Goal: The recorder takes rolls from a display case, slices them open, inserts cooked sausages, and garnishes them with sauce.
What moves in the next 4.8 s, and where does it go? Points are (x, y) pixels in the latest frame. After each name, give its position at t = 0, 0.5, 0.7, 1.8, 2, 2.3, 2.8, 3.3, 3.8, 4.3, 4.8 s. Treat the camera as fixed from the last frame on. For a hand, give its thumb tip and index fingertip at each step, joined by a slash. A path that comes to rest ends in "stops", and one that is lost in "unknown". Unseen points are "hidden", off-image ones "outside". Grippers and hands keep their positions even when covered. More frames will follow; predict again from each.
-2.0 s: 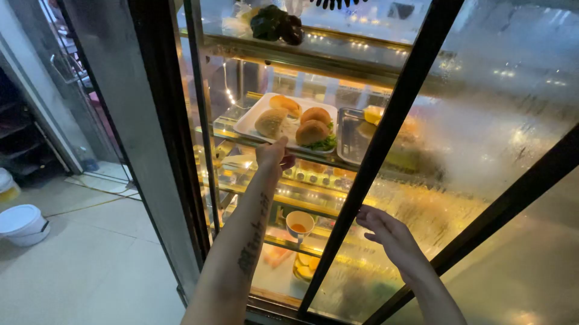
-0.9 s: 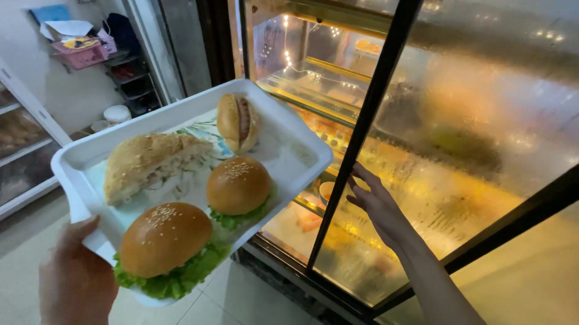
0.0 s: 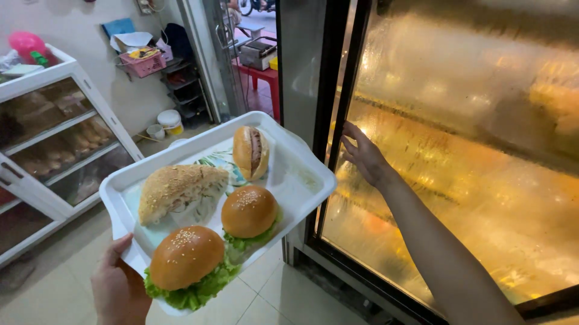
white plastic tray of sandwiches: (215, 206) (253, 183) (283, 166) outside outside outside hidden hidden hidden hidden hidden
left hand: (126, 238)/(142, 219) (164, 182)/(178, 176) (208, 148)/(218, 148) (436, 278)/(460, 299) outside outside unknown
right hand: (351, 130)/(341, 123) (359, 135)/(340, 142) (384, 159)/(363, 164) outside outside outside unknown

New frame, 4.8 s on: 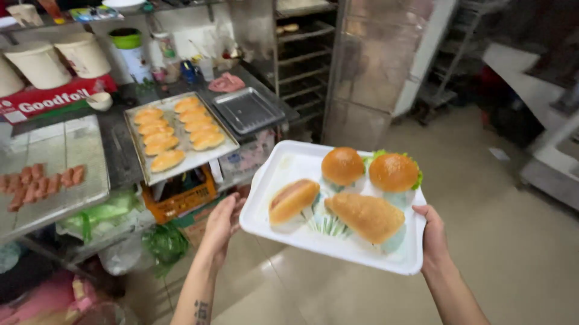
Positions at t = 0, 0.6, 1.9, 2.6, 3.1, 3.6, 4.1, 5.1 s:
white plastic tray of sandwiches: (337, 206) (280, 135) (248, 119) (254, 116) stops
oval sesame bread roll: (166, 161) (166, 161) (166, 161) (166, 161) (175, 169) (174, 170) (171, 180) (171, 180)
oval sesame bread roll: (208, 142) (208, 142) (208, 142) (208, 142) (206, 151) (201, 160) (204, 164) (204, 164)
oval sesame bread roll: (161, 145) (161, 145) (161, 145) (161, 145) (161, 145) (161, 145) (165, 150) (167, 163)
oval sesame bread roll: (204, 133) (204, 133) (204, 133) (204, 133) (204, 133) (204, 133) (201, 143) (200, 149)
left hand: (230, 200)/(239, 196) (230, 146)/(232, 144) (222, 125)/(217, 129) (173, 142)/(163, 140) (171, 169)/(173, 149) (172, 157)/(163, 139) (165, 154)/(164, 135) (167, 157)/(165, 142)
right hand: (416, 207)/(397, 200) (320, 110)/(307, 120) (273, 102)/(273, 108) (211, 115)/(206, 117) (206, 153)/(198, 142) (202, 158)/(190, 147) (201, 146)/(196, 135) (197, 144)/(192, 136)

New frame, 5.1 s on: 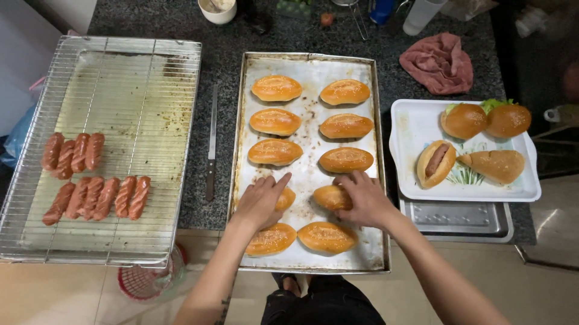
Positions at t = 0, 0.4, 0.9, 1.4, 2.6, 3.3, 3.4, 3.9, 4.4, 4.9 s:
long knife with wooden handle: (213, 144) (213, 144) (213, 144) (213, 144) (213, 144) (213, 144) (218, 126) (229, 151) (223, 138) (268, 92)
oval sesame bread roll: (275, 198) (263, 199) stops
oval sesame bread roll: (274, 152) (280, 151) (280, 160) (269, 167) stops
oval sesame bread roll: (346, 160) (340, 158) (339, 163) (335, 167) stops
oval sesame bread roll: (274, 122) (274, 122) (274, 122) (274, 122) (277, 105) (278, 128) (276, 128) (276, 140) (282, 141) (294, 109)
left hand: (278, 214)/(288, 173) (280, 164)/(286, 129) (274, 167)/(295, 134) (283, 155)/(287, 113) (275, 123)/(277, 75) (217, 157)/(213, 148) (219, 172)/(208, 159) (219, 179)/(218, 171) (212, 175)/(213, 174) (260, 157)/(257, 157)
right hand: (338, 215)/(337, 183) (340, 172)/(342, 137) (334, 178)/(337, 149) (334, 157)/(341, 130) (355, 121)/(361, 103) (289, 112)/(291, 102) (279, 106)/(281, 105) (261, 132)/(272, 130) (267, 130)/(277, 128) (319, 79)/(280, 86)

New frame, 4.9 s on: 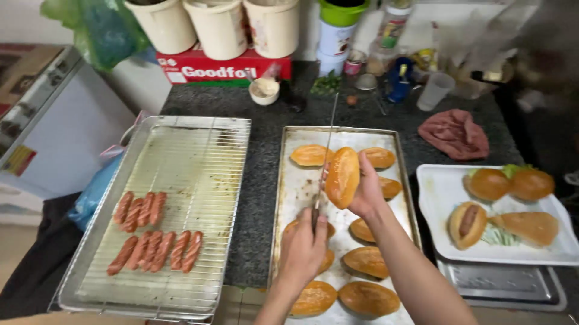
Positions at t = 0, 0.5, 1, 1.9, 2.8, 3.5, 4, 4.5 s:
long knife with wooden handle: (325, 162) (362, 173) (346, 179) (335, 189) (328, 188) (321, 208) (247, 216) (255, 215)
oval sesame bread roll: (343, 177) (356, 183) (342, 185) (336, 177) (329, 172) (335, 157) (296, 188) (292, 197)
left hand: (323, 216)/(317, 217) (358, 224)/(348, 227) (344, 231)/(334, 234) (334, 244)/(323, 242) (327, 245)/(311, 237) (315, 263)/(305, 251) (247, 267)/(248, 263) (256, 259)/(258, 254)
right hand: (364, 153)/(331, 158) (374, 157)/(342, 158) (358, 159)/(330, 159) (345, 149)/(322, 149) (338, 147)/(317, 145) (345, 138)/(325, 138) (301, 172)/(301, 172) (305, 208)/(313, 214)

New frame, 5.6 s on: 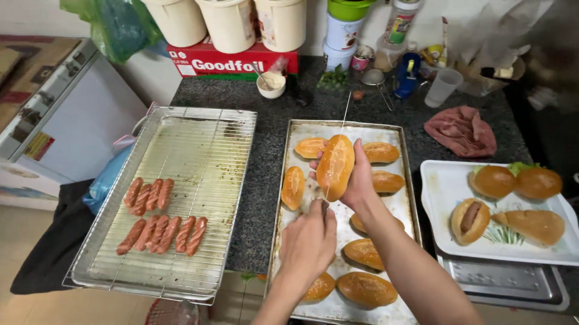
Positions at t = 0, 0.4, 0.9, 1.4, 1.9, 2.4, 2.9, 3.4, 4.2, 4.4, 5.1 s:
long knife with wooden handle: (337, 155) (336, 158) (331, 160) (328, 161) (323, 165) (330, 171) (332, 173) (338, 184) (332, 186) (327, 207) (253, 209)
oval sesame bread roll: (335, 167) (331, 171) (325, 174) (323, 175) (318, 180) (326, 177) (328, 176) (340, 169) (335, 170) (348, 158) (320, 190)
left hand: (331, 212)/(322, 212) (334, 214)/(322, 211) (331, 215)/(320, 211) (327, 217)/(316, 214) (323, 219)/(310, 214) (327, 225)/(309, 211) (332, 228)/(320, 229) (335, 234)/(325, 237) (330, 234)/(321, 236) (311, 262)/(304, 255) (243, 257)/(246, 248)
right hand: (360, 140)/(325, 142) (350, 144)/(321, 148) (344, 146)/(316, 150) (342, 147)/(314, 152) (336, 152)/(309, 158) (344, 149)/(317, 154) (345, 148)/(319, 151) (356, 143)/(330, 145) (345, 144)/(324, 147) (361, 138)/(342, 139) (324, 170)/(328, 168)

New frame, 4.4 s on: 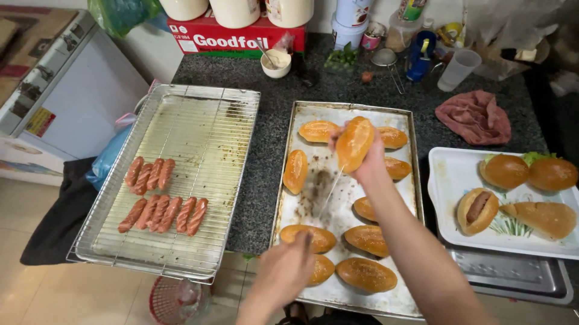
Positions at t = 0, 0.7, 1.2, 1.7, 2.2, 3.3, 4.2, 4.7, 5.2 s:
long knife with wooden handle: (330, 194) (255, 194) (289, 194) (307, 200) (357, 187) (358, 171) (362, 187) (360, 175) (360, 199)
oval sesame bread roll: (354, 144) (324, 176) (319, 178) stops
oval sesame bread roll: (375, 210) (375, 210) (364, 217) (382, 224) (429, 191) (380, 198) (389, 195) (381, 199) (389, 190)
left hand: (312, 249)/(306, 241) (245, 242)/(247, 233) (272, 237)/(277, 229) (296, 247)/(296, 239) (354, 238)/(349, 233) (357, 227)/(343, 227) (359, 247)/(346, 244) (358, 235)/(344, 235) (359, 248)/(347, 248)
right hand: (368, 124)/(349, 124) (329, 156)/(332, 155) (376, 195)/(381, 195) (367, 215)/(369, 210) (398, 153)/(367, 154) (370, 150)/(341, 153) (378, 147)/(350, 146) (370, 148)/(343, 147) (374, 145)/(350, 144)

